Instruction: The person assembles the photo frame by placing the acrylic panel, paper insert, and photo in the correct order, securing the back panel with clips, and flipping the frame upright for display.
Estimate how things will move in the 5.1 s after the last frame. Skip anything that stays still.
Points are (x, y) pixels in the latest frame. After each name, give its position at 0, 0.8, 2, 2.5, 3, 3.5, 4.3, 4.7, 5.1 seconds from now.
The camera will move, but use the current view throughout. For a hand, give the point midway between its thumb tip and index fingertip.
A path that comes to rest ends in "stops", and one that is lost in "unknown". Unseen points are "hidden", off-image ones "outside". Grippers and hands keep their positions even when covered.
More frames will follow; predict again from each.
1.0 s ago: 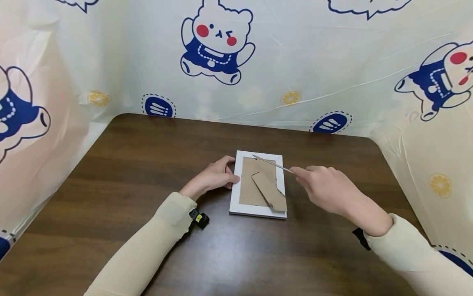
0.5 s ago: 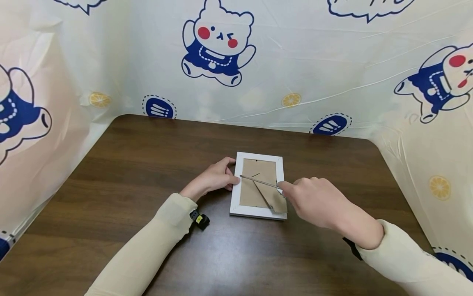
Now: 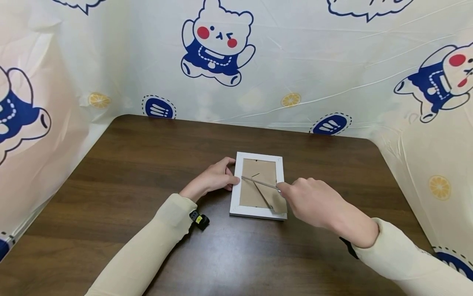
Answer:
screwdriver with black and yellow handle: (278, 188) (280, 188) (283, 191) (282, 191) (283, 190) (284, 190) stops
right hand: (277, 197) (275, 192) (277, 194) (278, 195) (279, 195) (282, 196) (283, 196) (283, 195) (286, 193)

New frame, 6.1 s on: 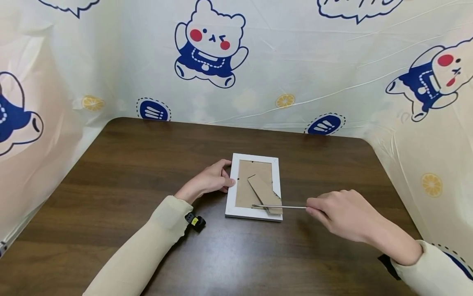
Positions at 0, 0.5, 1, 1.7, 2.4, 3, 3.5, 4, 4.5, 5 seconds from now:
screwdriver with black and yellow handle: (302, 207) (300, 209) (301, 209) (296, 208) (295, 207) (295, 206) (295, 207) (293, 207) (293, 210) (293, 212)
right hand: (308, 214) (307, 214) (307, 215) (302, 214) (293, 212) (294, 213) (292, 214) (293, 215) (302, 218) (302, 220)

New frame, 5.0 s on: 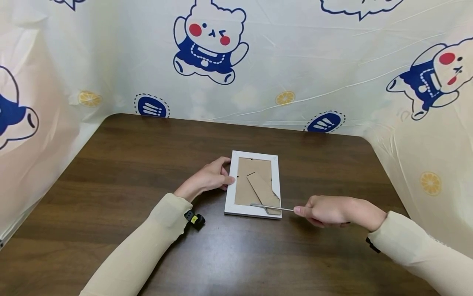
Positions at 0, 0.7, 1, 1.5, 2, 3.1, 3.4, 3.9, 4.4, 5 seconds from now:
screwdriver with black and yellow handle: (293, 210) (292, 210) (294, 206) (310, 187) (312, 191) (308, 194) stops
right hand: (302, 218) (301, 217) (296, 214) (316, 198) (317, 200) (314, 203) (308, 203) (305, 200) (305, 200) (310, 204)

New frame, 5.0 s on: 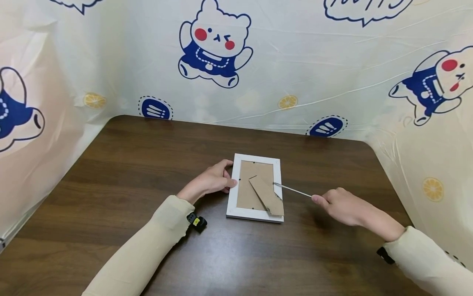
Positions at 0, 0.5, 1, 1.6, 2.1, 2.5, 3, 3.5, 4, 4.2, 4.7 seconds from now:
screwdriver with black and yellow handle: (310, 197) (309, 198) (309, 198) (308, 197) (307, 196) (305, 195) (305, 194) (302, 192) (308, 183) (311, 176) (317, 166)
right hand: (313, 207) (315, 208) (314, 208) (306, 205) (307, 206) (309, 207) (311, 206) (309, 204) (312, 195) (312, 185) (316, 173)

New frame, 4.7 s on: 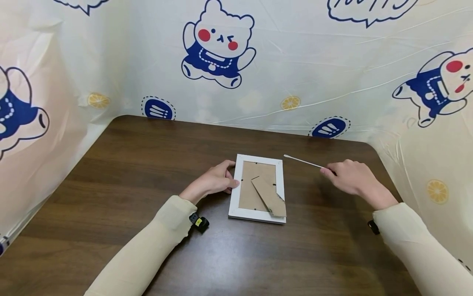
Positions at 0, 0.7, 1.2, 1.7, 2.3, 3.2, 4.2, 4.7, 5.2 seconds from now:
screwdriver with black and yellow handle: (319, 167) (322, 164) (318, 162) (316, 161) (315, 161) (340, 163) stops
left hand: (231, 174) (231, 174) (231, 174) (231, 174) (231, 174) (231, 173) (231, 180) (233, 195) (235, 200)
right hand: (318, 174) (321, 170) (317, 166) (316, 165) (313, 162) (287, 148) (281, 153) (275, 156) (271, 159)

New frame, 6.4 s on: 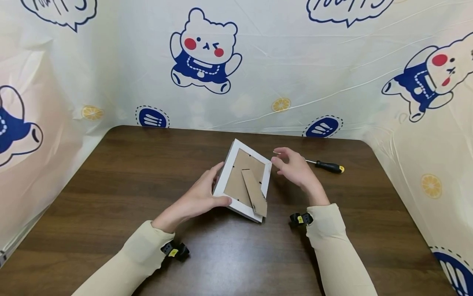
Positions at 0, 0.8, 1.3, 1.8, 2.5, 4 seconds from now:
white photo frame: (243, 179) (233, 169) (233, 169) (238, 170) (246, 170) (257, 177)
left hand: (220, 180) (213, 169) (217, 171) (225, 176) (236, 184) (249, 203)
right hand: (267, 155) (266, 150) (266, 150) (266, 148) (266, 145) (269, 145)

